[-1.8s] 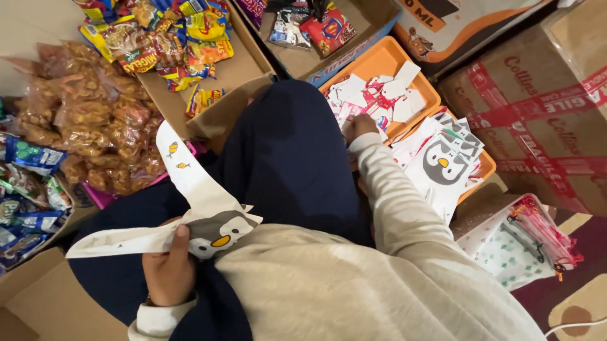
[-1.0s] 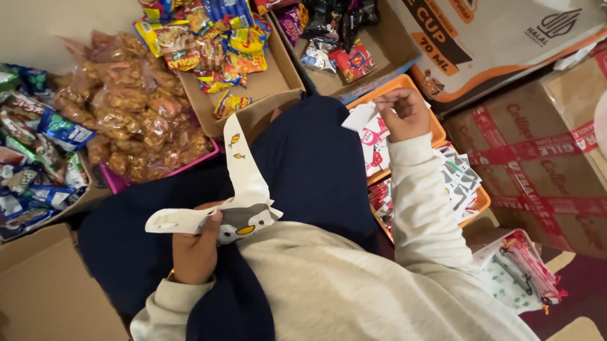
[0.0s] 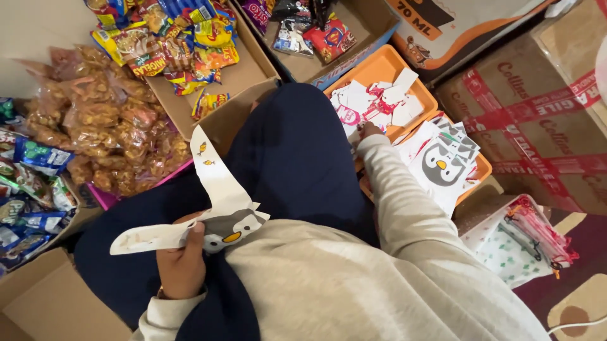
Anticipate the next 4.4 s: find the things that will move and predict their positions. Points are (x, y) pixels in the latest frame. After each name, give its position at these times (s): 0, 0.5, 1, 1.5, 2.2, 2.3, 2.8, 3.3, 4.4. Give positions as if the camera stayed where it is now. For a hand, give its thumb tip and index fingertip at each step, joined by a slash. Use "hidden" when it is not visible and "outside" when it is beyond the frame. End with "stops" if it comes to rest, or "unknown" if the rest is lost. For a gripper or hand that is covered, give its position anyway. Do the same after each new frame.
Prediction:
white penguin gift bag with long ears: (228, 225) (226, 226) (224, 218) (244, 226) (220, 225) (223, 227) (221, 235) (221, 243) (219, 244)
pink and white gift tag: hidden (370, 123) hidden hidden hidden hidden (245, 218) (249, 233) (256, 225)
left hand: (199, 228)/(204, 217) (197, 228)/(203, 217) (209, 244)/(212, 222) (228, 244)/(233, 228) (206, 235)/(211, 222) (208, 236)/(213, 224) (212, 238)/(215, 227) (214, 249)/(215, 239) (196, 242)/(204, 234)
right hand: (356, 144)/(362, 134) (382, 113)/(382, 108) (369, 86)/(362, 70) (270, 164)/(254, 128) (279, 185)/(254, 163) (275, 192)/(255, 169) (258, 204)/(247, 199) (244, 227)/(224, 205) (258, 221)/(259, 208)

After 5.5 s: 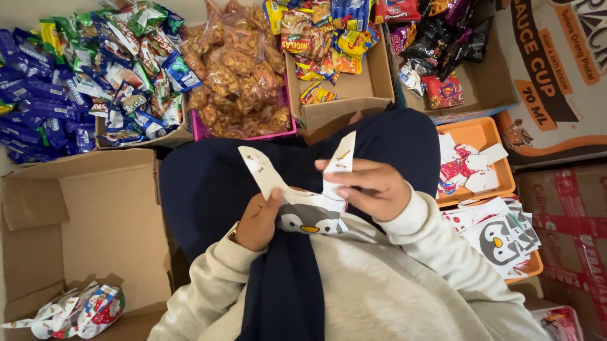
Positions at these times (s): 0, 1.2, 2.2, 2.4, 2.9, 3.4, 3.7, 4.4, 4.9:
white penguin gift bag with long ears: (309, 215) (305, 200) (309, 198) (308, 197) (299, 202) (303, 204) (304, 204) (306, 198) (292, 182)
pink and white gift tag: (342, 203) (341, 203) hidden hidden (332, 212) hidden hidden hidden hidden
left hand: (273, 188)/(298, 197) (277, 185)/(287, 187) (297, 194)/(304, 195) (293, 188)/(291, 185) (284, 184)/(280, 170) (293, 189)/(302, 162) (301, 193)/(309, 169) (295, 183)/(301, 167) (274, 165)/(278, 161)
right hand: (337, 196)/(326, 179) (325, 168)/(320, 155) (319, 186)/(321, 187) (323, 181)/(322, 153) (331, 188)/(309, 192) (317, 187)/(304, 179) (317, 186)/(306, 180) (321, 182)/(308, 182) (324, 199)/(310, 195)

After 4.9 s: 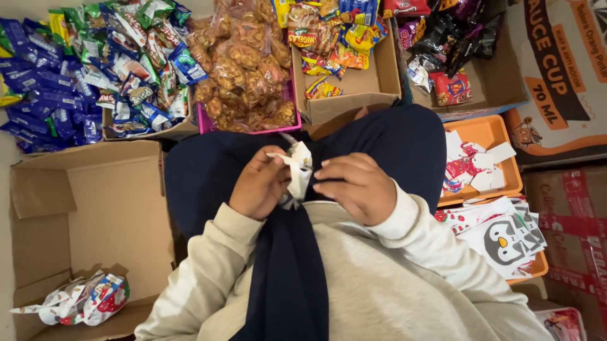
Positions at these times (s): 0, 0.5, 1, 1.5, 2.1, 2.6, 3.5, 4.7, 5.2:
white penguin gift bag with long ears: (298, 174) (315, 191) (312, 193) (300, 188) (314, 187) (322, 197) (301, 176) (114, 279) (129, 298)
pink and white gift tag: hidden hidden hidden hidden hidden hidden (318, 201) (127, 269) (135, 283)
left hand: (280, 157)/(284, 153) (300, 167)/(308, 162) (304, 181)/(302, 163) (282, 155)/(276, 151) (313, 190)/(300, 171) (324, 201)/(321, 177) (295, 165)/(303, 160) (113, 271)/(118, 259) (127, 304)/(127, 295)
right hand: (330, 191)/(316, 188) (329, 180)/(322, 172) (333, 183)/(321, 184) (320, 210)/(311, 207) (317, 193)/(314, 191) (328, 181)/(335, 150) (317, 195)/(315, 156) (364, 116)/(352, 115) (378, 110)/(365, 109)

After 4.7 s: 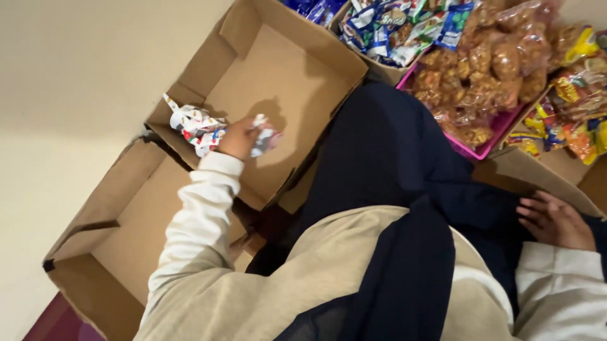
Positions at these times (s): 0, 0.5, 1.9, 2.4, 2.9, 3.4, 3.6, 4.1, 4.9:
white penguin gift bag with long ears: (261, 138) (235, 153) hidden hidden hidden hidden hidden (267, 180) (267, 180)
pink and white gift tag: (273, 140) (246, 148) hidden hidden hidden hidden hidden (274, 176) (274, 176)
left hand: (258, 131)/(265, 125) (228, 156)/(232, 150) (355, 131)/(334, 132) (353, 120)/(330, 122) (350, 117)/(331, 120) (454, 174)/(448, 190) (499, 196)/(485, 227) (500, 192)/(495, 240) (529, 253)/(532, 229)
right hand: (555, 205)/(537, 192) (560, 209)/(544, 196) outside outside outside outside (579, 328)/(579, 336) (602, 312)/(590, 314) (515, 269)/(534, 272)

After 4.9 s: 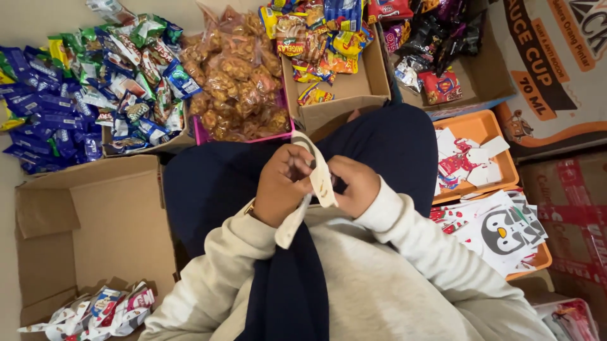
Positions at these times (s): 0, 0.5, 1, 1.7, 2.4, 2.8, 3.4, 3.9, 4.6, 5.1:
white penguin gift bag with long ears: (314, 170) (308, 170) (294, 170) (287, 193) (263, 186) (258, 189) (250, 189) (250, 179) (235, 184) (206, 179)
left hand: (322, 173)/(310, 159) (309, 185)/(307, 151) (303, 182)/(315, 159) (277, 194)/(275, 168) (270, 191)/(269, 174) (262, 186)/(267, 177) (257, 182)/(261, 177) (246, 178)/(253, 167) (232, 186)/(233, 171) (211, 184)/(222, 182)
right hand: (317, 195)/(328, 184) (311, 193)/(313, 164) (305, 192)/(305, 157) (317, 176)/(321, 190) (300, 195)/(286, 171) (293, 211)/(281, 188) (293, 213)/(276, 199) (275, 171)/(278, 170) (289, 136)/(281, 133) (290, 146)/(277, 139)

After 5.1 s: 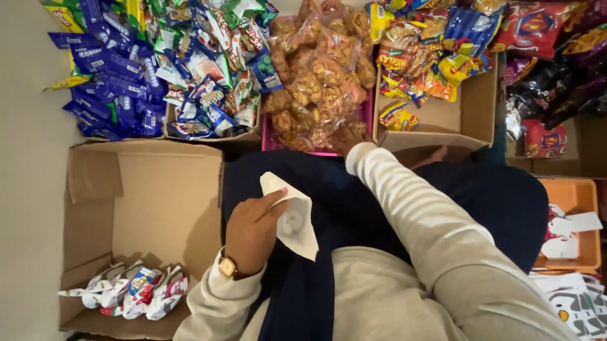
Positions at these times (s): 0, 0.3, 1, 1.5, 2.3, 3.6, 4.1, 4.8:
white penguin gift bag with long ears: (293, 217) (285, 203) (293, 201) (299, 231) (298, 243) (291, 246) (280, 213) (272, 195)
clear packet of brown snacks: (349, 134) (344, 137) (320, 159) (301, 272) (284, 270) (274, 265) (260, 229) (255, 176)
small blue and white snack packet: hidden hidden (214, 124) (214, 124) (214, 124) (214, 124) (214, 124) (228, 107)
left hand: (279, 202)/(290, 203) (269, 194)/(285, 182) (270, 203)/(287, 183) (275, 232)/(298, 211) (270, 243)/(293, 228) (262, 234)/(285, 212) (248, 197)/(233, 158) (234, 120)/(232, 99)
right hand: (343, 153)/(331, 141) (347, 163)/(338, 140) (345, 156)/(339, 130) (312, 240)/(304, 215) (306, 243)/(299, 237) (296, 246)/(291, 244) (301, 219)/(287, 212) (295, 207)/(283, 196)

